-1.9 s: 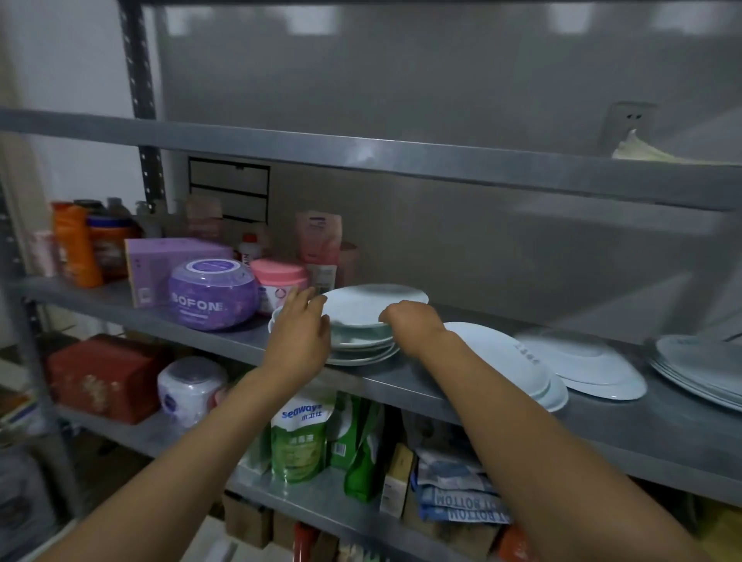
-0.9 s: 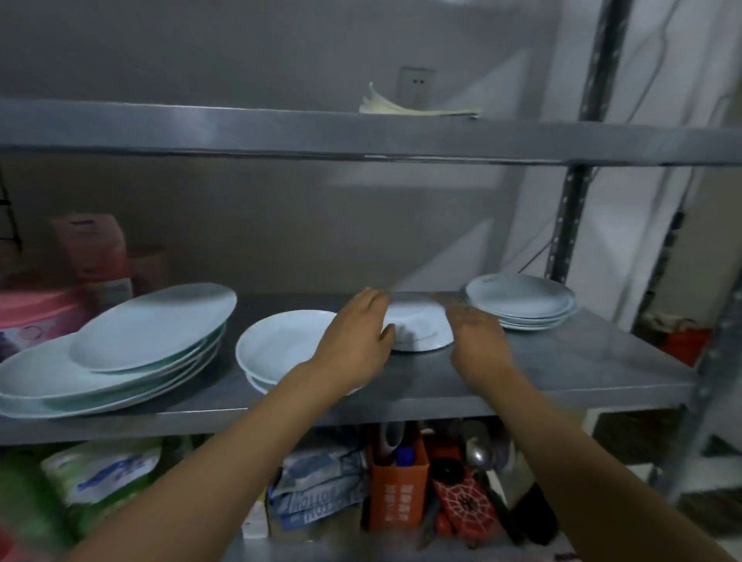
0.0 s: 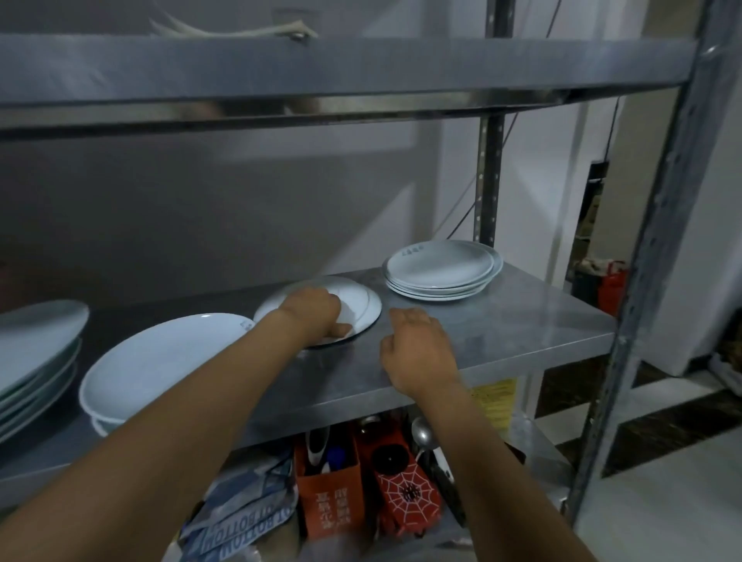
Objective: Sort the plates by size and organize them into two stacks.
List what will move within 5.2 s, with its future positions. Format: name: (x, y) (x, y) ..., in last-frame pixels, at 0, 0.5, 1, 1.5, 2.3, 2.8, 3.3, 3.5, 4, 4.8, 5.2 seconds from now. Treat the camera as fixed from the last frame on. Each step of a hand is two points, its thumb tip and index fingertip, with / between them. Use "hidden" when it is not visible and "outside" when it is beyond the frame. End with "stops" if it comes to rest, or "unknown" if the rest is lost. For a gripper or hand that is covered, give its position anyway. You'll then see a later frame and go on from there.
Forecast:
small white oval plate: (319, 304) (305, 295) (312, 259) (275, 250) (186, 365) (172, 372) stops
large white oval plate: (362, 320) (362, 320) (362, 320) (362, 320) (362, 320) (362, 320) (362, 320) (362, 320) (322, 308) (320, 263) (266, 219)
left hand: (350, 322)/(327, 306) (320, 318)/(333, 276) (293, 273)/(302, 261) (206, 276)/(214, 261) (76, 315)/(85, 345) (202, 316)/(214, 325) (347, 339)/(336, 313) (350, 337)/(331, 310) (355, 339)/(353, 306) (307, 261)/(321, 245) (181, 210)/(195, 205)
right hand: (391, 333)/(394, 326) (391, 333)/(392, 319) (395, 333)/(396, 315) (340, 338)/(336, 278) (270, 389)/(251, 395) (281, 385)/(260, 368) (393, 346)/(392, 315) (389, 339)/(391, 313) (390, 338)/(390, 313) (391, 338)/(391, 322) (381, 334)/(378, 316)

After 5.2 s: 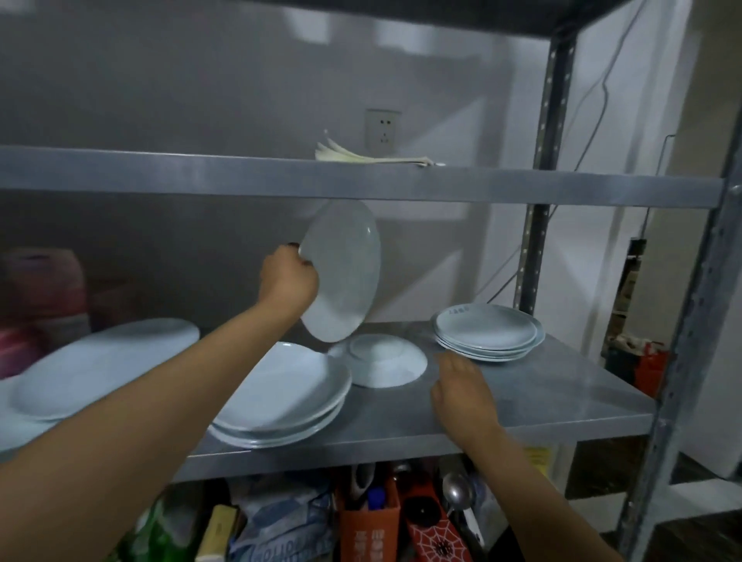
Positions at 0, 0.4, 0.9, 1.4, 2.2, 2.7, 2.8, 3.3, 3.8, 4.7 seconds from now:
large white oval plate: (340, 270) (244, 272) (147, 321) (133, 363) (105, 369) stops
small white oval plate: (378, 359) (378, 359) (378, 359) (378, 359) (378, 359) (378, 359) (378, 359) (393, 373) (420, 416) (370, 327)
left hand: (301, 264)/(308, 260) (166, 278)/(167, 265) outside outside (316, 326)/(315, 306) (422, 384)/(418, 351) (422, 382)/(408, 344) (439, 404)/(408, 373) (421, 452)/(433, 412) (300, 321)/(313, 323)
right hand: (440, 384)/(434, 368) (288, 299)/(295, 303) (176, 357)/(174, 354) (145, 386)/(160, 375) (397, 352)/(396, 335) (459, 389)/(463, 383) (459, 391)/(461, 382) (481, 380)/(478, 370) (535, 410)/(522, 395) (432, 351)/(424, 351)

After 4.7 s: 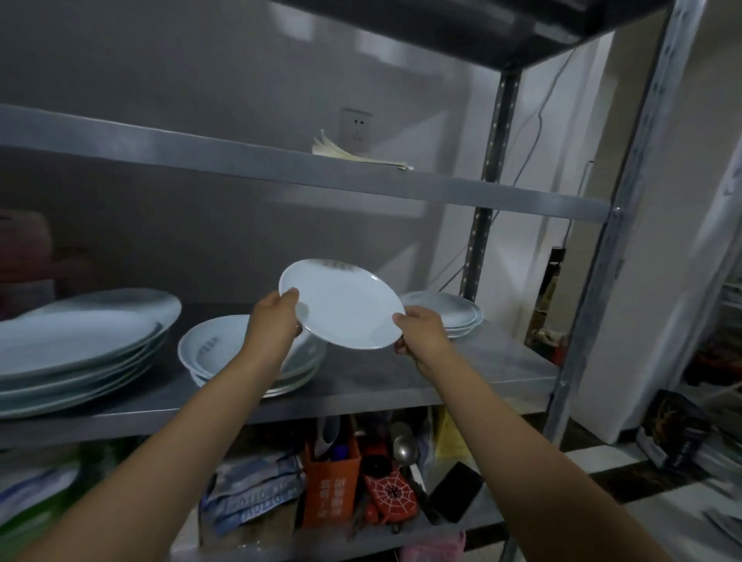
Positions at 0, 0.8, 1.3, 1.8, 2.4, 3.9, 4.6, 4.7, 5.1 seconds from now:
small white oval plate: (342, 304) (259, 335) (243, 341) stops
small white oval plate: (443, 308) (443, 308) (443, 308) (443, 308) (443, 308) (381, 275) (270, 331) (265, 341) (278, 340)
left hand: (294, 290)/(302, 293) (198, 311)/(195, 290) (275, 323)/(274, 299) (413, 344)/(411, 318) (435, 332)/(435, 315) (368, 302)/(372, 301) (185, 316)/(212, 293) (189, 321)/(216, 303) (265, 316)/(283, 297)
right hand: (398, 321)/(391, 322) (308, 328)/(311, 328) (351, 330)/(352, 334) (465, 364)/(464, 358) (461, 358)/(468, 361) (417, 324)/(450, 282) (310, 350)/(306, 353) (307, 357)/(301, 358) (308, 362)/(310, 334)

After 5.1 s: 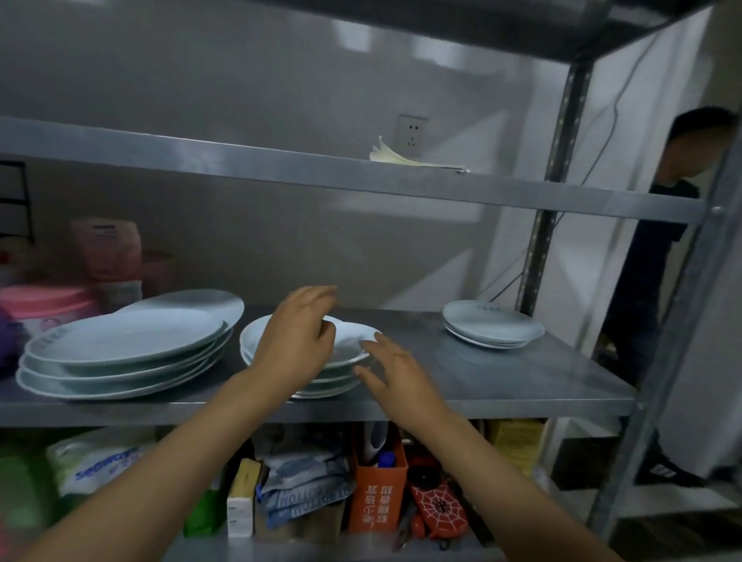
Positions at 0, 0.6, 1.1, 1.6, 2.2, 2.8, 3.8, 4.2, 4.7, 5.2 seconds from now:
small white oval plate: (493, 320) (493, 320) (495, 319) (491, 317) (353, 262) (192, 276) (173, 314) stops
left hand: (319, 319)/(336, 301) (466, 342)/(481, 327) (483, 341)/(480, 340) (473, 332)/(483, 331) (323, 284)/(328, 287) (57, 288)/(76, 257) (152, 318)/(147, 274) (297, 325)/(302, 282) (477, 361)/(489, 327) (487, 343)/(491, 325)
right hand: (358, 365)/(360, 337) (519, 365)/(528, 347) (521, 356)/(535, 336) (534, 349)/(552, 320) (392, 292)/(377, 274) (227, 312)/(218, 321) (228, 336)/(200, 319) (362, 320)/(334, 283) (521, 355)/(514, 325) (526, 362)/(540, 333)

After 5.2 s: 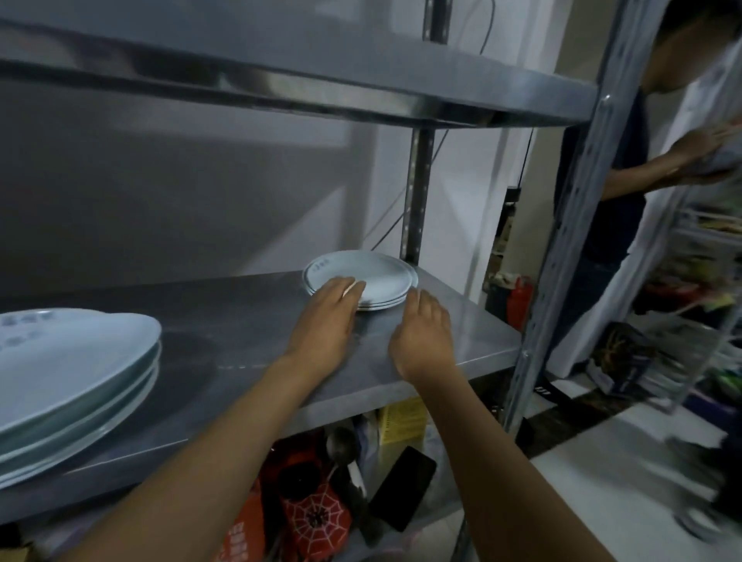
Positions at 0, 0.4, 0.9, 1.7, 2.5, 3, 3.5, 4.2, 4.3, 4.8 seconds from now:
small white oval plate: (359, 275) (353, 278) (351, 277) (124, 179) outside outside stops
left hand: (352, 309)/(358, 283) (335, 315)/(346, 306) (324, 326)/(338, 323) outside outside outside outside/(94, 295) (318, 321)/(326, 285) (326, 312)/(337, 275) (326, 309)/(327, 311)
right hand: (403, 325)/(418, 285) (401, 321)/(417, 285) (405, 321)/(437, 278) (148, 272)/(112, 245) outside outside (218, 329)/(201, 256) (377, 336)/(403, 294) (377, 331)/(406, 292) (376, 328)/(409, 292)

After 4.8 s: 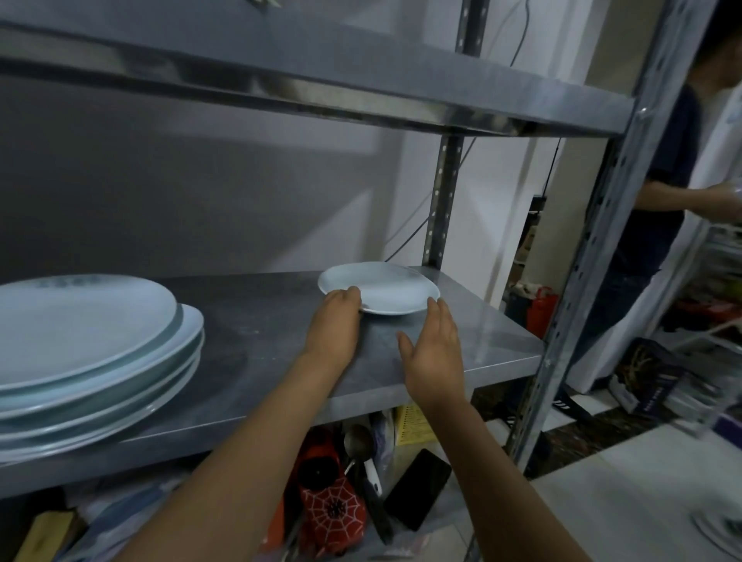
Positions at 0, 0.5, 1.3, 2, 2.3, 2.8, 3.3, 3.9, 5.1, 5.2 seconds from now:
white oval plate: (379, 286) (365, 290) (112, 199) outside outside outside outside hidden hidden hidden
left hand: (352, 307)/(353, 309) (347, 311)/(347, 317) (78, 265)/(85, 251) unknown
right hand: (401, 328)/(434, 295) (402, 336)/(453, 289) (252, 278)/(198, 254) outside outside outside (220, 312)/(181, 261) (427, 341)/(412, 314) (429, 336)/(455, 282) (433, 329)/(462, 266)

